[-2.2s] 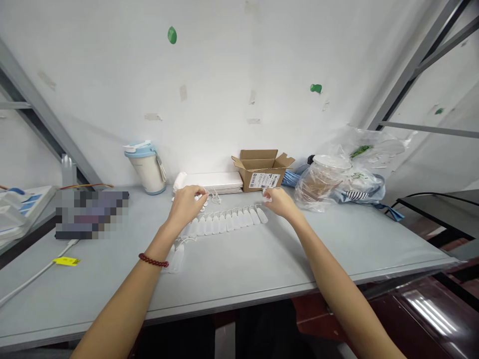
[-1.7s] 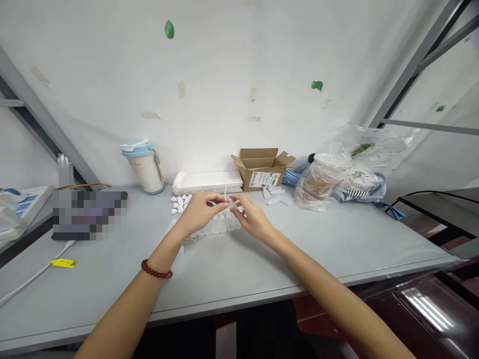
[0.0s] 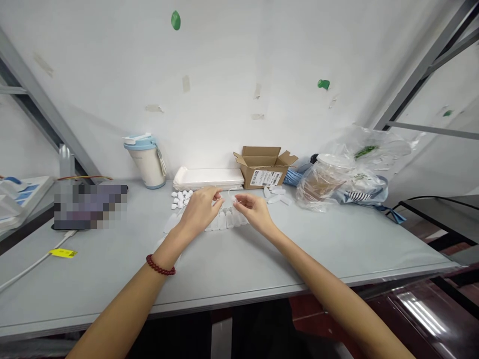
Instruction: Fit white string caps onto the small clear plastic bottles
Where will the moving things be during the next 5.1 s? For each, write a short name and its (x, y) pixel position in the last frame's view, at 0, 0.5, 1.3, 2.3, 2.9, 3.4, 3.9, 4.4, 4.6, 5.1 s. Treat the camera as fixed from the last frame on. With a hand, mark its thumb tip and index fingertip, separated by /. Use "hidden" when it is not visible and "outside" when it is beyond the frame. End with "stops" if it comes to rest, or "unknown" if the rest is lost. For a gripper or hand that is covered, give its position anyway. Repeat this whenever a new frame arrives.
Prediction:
small clear plastic bottle: (234, 201) (232, 209) (184, 255) stops
white string cap: (228, 198) (214, 213) (188, 243) hidden (189, 239) stops
small clear plastic bottle: hidden hidden hidden hidden hidden (271, 195) (267, 193) (267, 191) (265, 191) (249, 197)
left hand: (224, 199)/(225, 193) (234, 217)/(235, 207) (185, 264)/(189, 250) (206, 212)/(210, 206) (210, 204)/(221, 201) (208, 209)/(220, 208) (207, 208)/(222, 200) (207, 207)/(220, 204) (207, 204)/(219, 198) (211, 202)/(227, 193)
right hand: (233, 204)/(233, 200) (230, 206)/(230, 203) (200, 258)/(196, 253) (203, 252)/(198, 247) (264, 190)/(257, 191) (279, 200)/(268, 201) (276, 201)/(268, 200) (275, 200)/(268, 198) (268, 197)/(263, 195) (245, 199)/(243, 194)

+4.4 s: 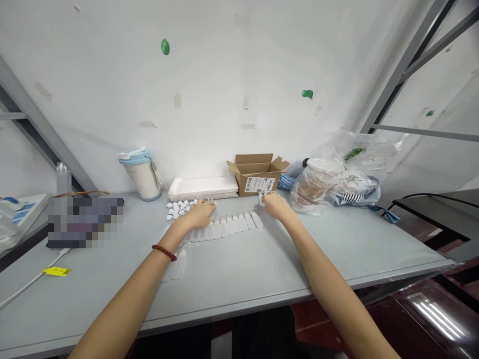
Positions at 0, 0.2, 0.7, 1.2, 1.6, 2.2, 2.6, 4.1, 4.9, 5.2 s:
small clear plastic bottle: (261, 198) (260, 198) (242, 205) (236, 207) (235, 208) (234, 208) (232, 206) (212, 235) (190, 268) (191, 266)
white string cap: hidden (212, 202) (219, 203) (227, 207) (228, 208) (229, 205) (225, 201) (212, 224) (194, 255) (195, 253)
left hand: (203, 217)/(216, 213) (202, 214)/(214, 207) (204, 213)/(221, 202) (211, 216)/(231, 209) (210, 214)/(231, 211) (214, 211)/(231, 210) (212, 203)/(226, 203) (213, 242)/(214, 224) (190, 280)/(195, 259) (190, 273)/(195, 257)
right hand: (270, 207)/(263, 205) (262, 204)/(258, 202) (239, 207)/(237, 203) (235, 211)/(230, 205) (233, 211)/(228, 205) (232, 211)/(227, 203) (229, 209)/(229, 202) (211, 239)/(208, 232) (199, 269)/(197, 265) (199, 270)/(197, 264)

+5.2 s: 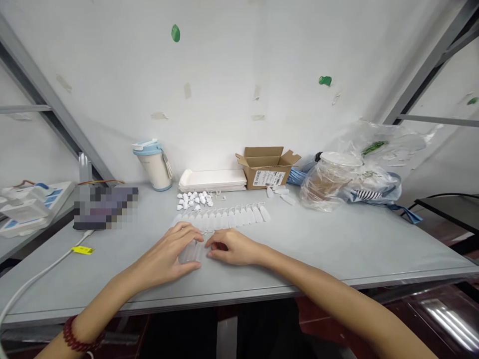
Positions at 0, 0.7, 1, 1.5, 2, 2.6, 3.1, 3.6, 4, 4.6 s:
small clear plastic bottle: hidden hidden hidden (271, 193) (243, 201) (237, 202) (238, 201) stops
left hand: (199, 259)/(203, 245) (219, 200)/(227, 199) (217, 203)/(229, 197) (216, 197)/(225, 193) (226, 197)/(232, 196) (224, 196)/(228, 197) (229, 197)/(233, 194) (229, 199)/(238, 195) stops
right hand: (208, 257)/(206, 252) (262, 190)/(258, 189) (267, 192)/(267, 191) (271, 194)/(267, 193) (237, 204)/(240, 198) (234, 208)/(234, 198) (236, 207)/(233, 191) (236, 207)/(233, 193) (238, 205)/(235, 193) (238, 203)/(239, 195)

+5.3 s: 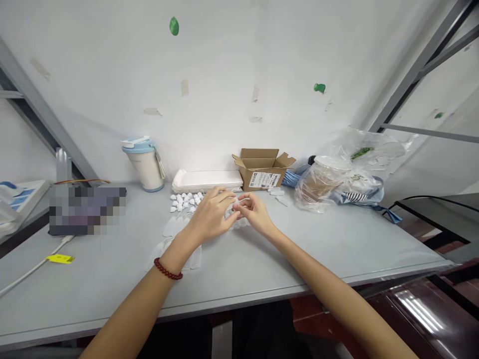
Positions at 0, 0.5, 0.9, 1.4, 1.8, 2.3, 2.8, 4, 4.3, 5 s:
small clear plastic bottle: (236, 205) (224, 220) (207, 258) (207, 255) stops
small clear plastic bottle: hidden hidden hidden hidden hidden hidden (275, 191) (250, 194) (240, 197) (234, 202)
white string cap: hidden hidden hidden hidden hidden hidden hidden (208, 197) (211, 194) (229, 197)
left hand: (237, 211)/(240, 205) (224, 225)/(227, 217) (204, 267)/(211, 248) (201, 262)/(209, 247) (200, 262)/(209, 245) (203, 196)/(209, 197) (200, 203)/(210, 197) (207, 196)/(209, 201) (210, 193)/(214, 194) (227, 199)/(235, 197)
right hand: (233, 205)/(238, 200) (223, 215)/(231, 211) (213, 258)/(216, 255) (212, 258)/(212, 258) (211, 257)/(210, 255) (244, 198)/(245, 205) (274, 193)/(273, 186) (255, 198)/(248, 191) (243, 202)/(239, 193) (235, 207)/(232, 195)

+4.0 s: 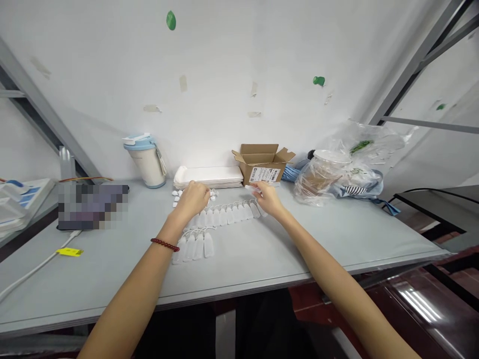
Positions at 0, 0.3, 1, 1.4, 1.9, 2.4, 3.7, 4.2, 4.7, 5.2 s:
small clear plastic bottle: (251, 189) (241, 192) (235, 197) (237, 196) (237, 198) (238, 196) (237, 198) (241, 204) (231, 210) (219, 248)
white string cap: (210, 192) (212, 190) (230, 192) (234, 189) (234, 189) (237, 188) (235, 192) (230, 205) (224, 219) (219, 235)
left hand: (208, 192)/(210, 196) (212, 188)/(216, 189) (229, 193)/(236, 192) (230, 192)/(237, 193) (234, 192)/(236, 199) (236, 191)/(238, 202) (238, 194)/(239, 203) (239, 209)/(242, 201) (236, 216)/(236, 204) (219, 256)/(221, 238)
right hand: (255, 193)/(249, 186) (244, 197)/(240, 188) (236, 202)/(233, 190) (237, 200)/(236, 190) (234, 202)/(238, 197) (234, 198)/(237, 191) (231, 201)/(237, 196) (232, 199)/(239, 198) (226, 206)/(234, 204) (217, 242)/(227, 241)

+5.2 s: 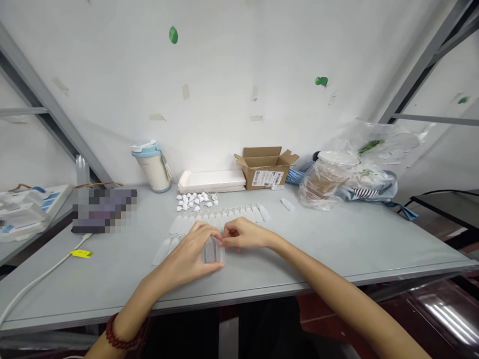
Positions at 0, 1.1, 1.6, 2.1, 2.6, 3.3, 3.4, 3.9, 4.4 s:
small clear plastic bottle: (287, 204) (287, 204) (287, 204) (287, 204) (290, 203) (267, 192) (258, 193) (249, 197) (248, 196)
left hand: (220, 261)/(221, 243) (213, 259)/(216, 245) (216, 260)/(216, 244) (211, 222)/(211, 227) (209, 201)/(217, 197) (203, 207)/(217, 202) (202, 207)/(216, 203) (204, 210)/(214, 209) (205, 205)/(218, 200)
right hand: (217, 247)/(228, 246) (222, 254)/(224, 251) (222, 255)/(224, 251) (226, 227)/(229, 229) (284, 197)/(284, 194) (268, 197)/(267, 192) (260, 198)/(259, 193) (250, 200)/(250, 197) (248, 201)/(248, 193)

